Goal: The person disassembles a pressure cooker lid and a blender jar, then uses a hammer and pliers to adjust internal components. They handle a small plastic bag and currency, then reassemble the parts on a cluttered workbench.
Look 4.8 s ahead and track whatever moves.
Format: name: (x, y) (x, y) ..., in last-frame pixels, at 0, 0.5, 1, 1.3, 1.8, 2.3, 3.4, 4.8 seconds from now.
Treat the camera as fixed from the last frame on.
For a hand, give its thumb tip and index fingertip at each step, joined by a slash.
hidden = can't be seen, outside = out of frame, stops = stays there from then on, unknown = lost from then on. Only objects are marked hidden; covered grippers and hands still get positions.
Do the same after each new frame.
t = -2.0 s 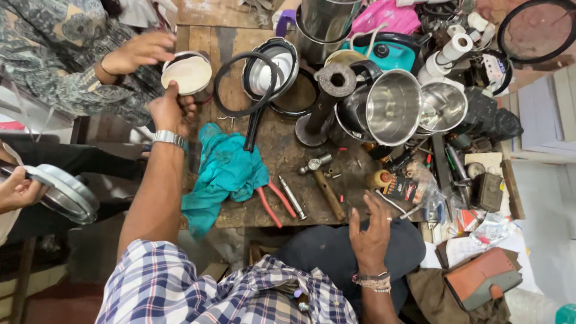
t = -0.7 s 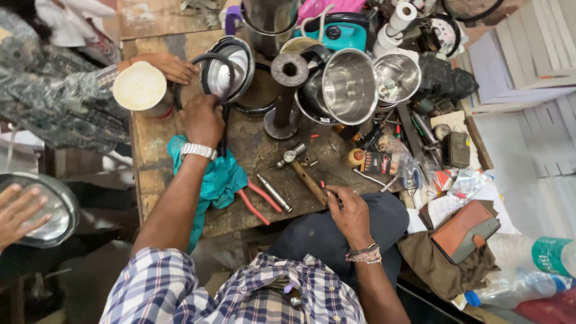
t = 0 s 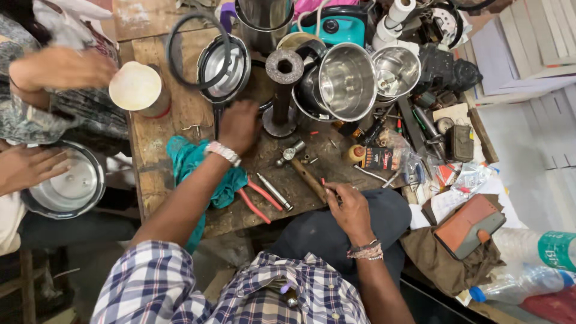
matte black rubber gasket: (198, 51) (193, 71) stops
glossy black ring: (255, 86) (255, 86) (255, 86) (255, 86) (255, 86) (255, 86) (217, 41) (211, 47)
pressure cooker lid with black handle: (224, 69) (230, 69) (231, 89) (233, 102) (201, 140) stops
teal cloth: (212, 180) (212, 180) (212, 180) (212, 180) (205, 168) (311, 215) (310, 215) (458, 196)
left hand: (256, 113)/(255, 99) (244, 101)/(240, 82) (218, 77)/(212, 65) (226, 144)/(213, 128) (211, 184)/(215, 173) (269, 189)/(267, 185) (232, 50)/(210, 29) (259, 213)/(254, 187)
right hand: (329, 192)/(328, 185) (328, 193)/(328, 186) (328, 192)/(328, 186) (328, 193)/(329, 186) (318, 197)/(318, 184) (328, 207)/(329, 198) (312, 215)/(320, 199) (369, 191)/(374, 179)

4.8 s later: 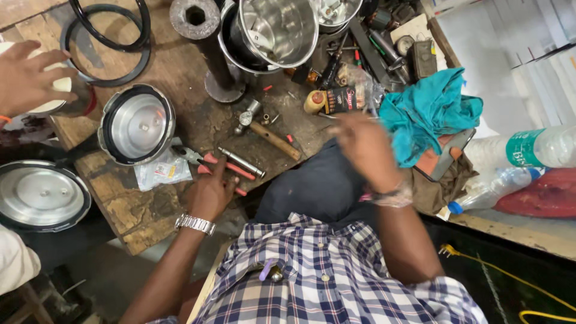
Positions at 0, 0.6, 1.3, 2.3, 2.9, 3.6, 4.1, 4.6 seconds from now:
red-handled pliers: (212, 167) (239, 149) (264, 172) stops
steel blender jar with black handle: (276, 27) (276, 27) (276, 27) (310, 27) (277, 142) (260, 134) (267, 129) (217, 121)
steel blender blade: hidden hidden hidden (294, 14) (263, 141) hidden hidden (296, 119)
left hand: (235, 182)/(223, 158) (260, 170)/(257, 149) (271, 83)/(253, 25) (287, 88)/(279, 64) (261, 180)/(254, 154) (215, 98)/(234, 96) (216, 94)/(237, 92) (184, 101)/(206, 93)
right hand: (337, 132)/(340, 118) (274, 141)/(278, 124) (277, 130)/(274, 123) (269, 145)/(268, 133) (297, 140)/(293, 114) (272, 142)/(271, 118) (265, 137)/(267, 113) (299, 131)/(305, 104)

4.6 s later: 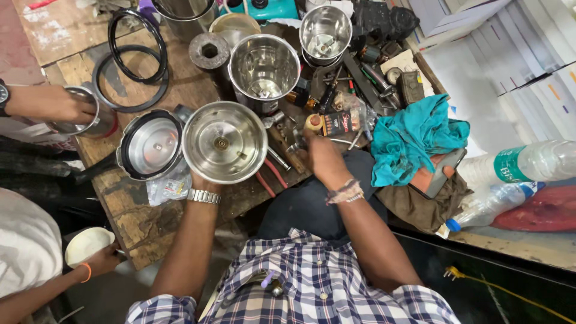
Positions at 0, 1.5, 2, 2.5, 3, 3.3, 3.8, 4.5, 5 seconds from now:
steel blender jar with black handle: (224, 142) (248, 135) (245, 126) (244, 130) (234, 128) (213, 130) (197, 132) (214, 139) (221, 145)
steel rod tool: (278, 159) (278, 159) (278, 159) (278, 159) (278, 159) (278, 159) (278, 159) (278, 147) (328, 141)
left hand: (195, 125)/(215, 118) (202, 110)/(223, 106) (212, 115)/(230, 108) (205, 116)/(226, 109) (203, 115)/(219, 107) (203, 117)/(220, 109) (197, 121)/(214, 112) (205, 122)/(225, 113) (210, 126)/(229, 119)
right hand: (299, 152)/(304, 127) (304, 148)/(303, 142) (301, 146)/(301, 139) (302, 147)/(302, 141) (298, 149)/(298, 142) (276, 179)/(278, 166) (284, 168)/(281, 160) (278, 171)/(278, 160) (324, 140)/(330, 130)

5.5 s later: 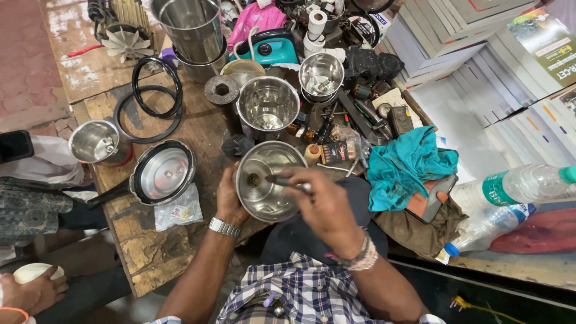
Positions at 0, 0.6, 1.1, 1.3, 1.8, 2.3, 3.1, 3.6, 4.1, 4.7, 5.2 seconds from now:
steel blender jar with black handle: (271, 181) (270, 184) (276, 183) (273, 179) (274, 171) (293, 160) (274, 173) (264, 185) (283, 183) (285, 160) (292, 151)
steel rod tool: hidden hidden hidden hidden hidden (271, 158) (341, 145) hidden (277, 150) (291, 148) (278, 139)
left hand: (232, 162)/(248, 157) (235, 162)/(253, 160) (240, 158)/(254, 158) (237, 157)/(252, 155) (238, 152)/(251, 148) (253, 138)/(265, 139) (237, 157)/(254, 156) (241, 169)/(254, 163) (250, 162)/(265, 164) (250, 143)/(265, 142) (256, 134)/(274, 133)
right hand: (290, 189)/(294, 176) (281, 199)/(277, 189) (283, 197)/(274, 188) (279, 193)/(276, 186) (282, 179)/(284, 172) (294, 168)/(299, 162) (317, 158)/(330, 134) (294, 196)/(275, 171) (287, 191)/(284, 183) (325, 176)/(331, 170) (309, 172)/(306, 167)

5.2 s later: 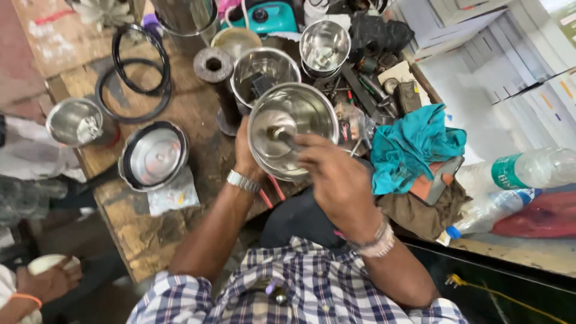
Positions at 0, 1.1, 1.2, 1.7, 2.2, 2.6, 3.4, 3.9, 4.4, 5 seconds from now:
steel blender jar with black handle: (292, 131) (291, 141) (287, 136) (224, 166) (246, 182) (268, 166) (257, 186) (275, 180) (279, 185) (279, 185)
steel rod tool: (292, 141) (301, 141) (328, 148) (295, 169) hidden hidden hidden hidden hidden hidden
purple and yellow banknotes: hidden hidden hidden (73, 158) (73, 158) (73, 158) (228, 155) (321, 151) (325, 160) (313, 145)
left hand: (253, 113)/(273, 111) (247, 117)/(263, 116) (243, 114)/(259, 114) (205, 141)/(222, 137) (212, 162)/(226, 157) (223, 158)/(236, 157) (226, 161)/(224, 164) (271, 161)/(259, 143) (303, 147)/(297, 138) (300, 144)/(296, 141)
right hand: (314, 158)/(310, 153) (321, 155)/(317, 151) (349, 165)/(357, 159) (304, 154)/(300, 133) (248, 134)/(242, 120) (134, 152)/(132, 160) (239, 153)/(237, 143) (320, 149)/(320, 142) (327, 151)/(318, 144) (314, 147)/(315, 141)

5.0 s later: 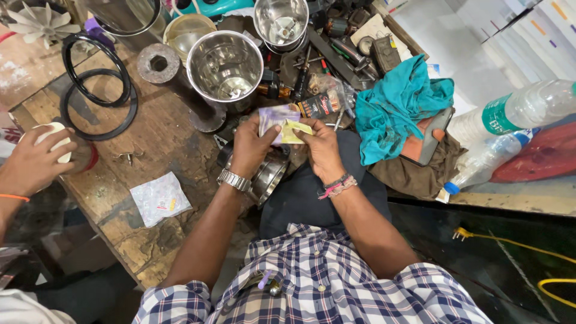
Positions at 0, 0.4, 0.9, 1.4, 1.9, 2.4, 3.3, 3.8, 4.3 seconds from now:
purple and yellow banknotes: (284, 125) (281, 120) (282, 119) (276, 114) (274, 119) (272, 118) (268, 119) (270, 121) hidden
left hand: (279, 125)/(276, 122) (276, 121)/(267, 122) (274, 119)/(270, 117) (268, 116)/(264, 112) (273, 115)/(270, 112) (267, 111)/(269, 111) (269, 115)/(273, 116) (260, 108)/(271, 109) (274, 112)/(274, 112)
right hand: (296, 125)/(295, 118) (305, 116)/(303, 111) (313, 110)/(312, 104) (314, 115)/(311, 106) (301, 114)/(299, 113) (295, 112)/(300, 107) (290, 109)/(286, 108) (274, 113)/(278, 107) (307, 302)/(310, 298)

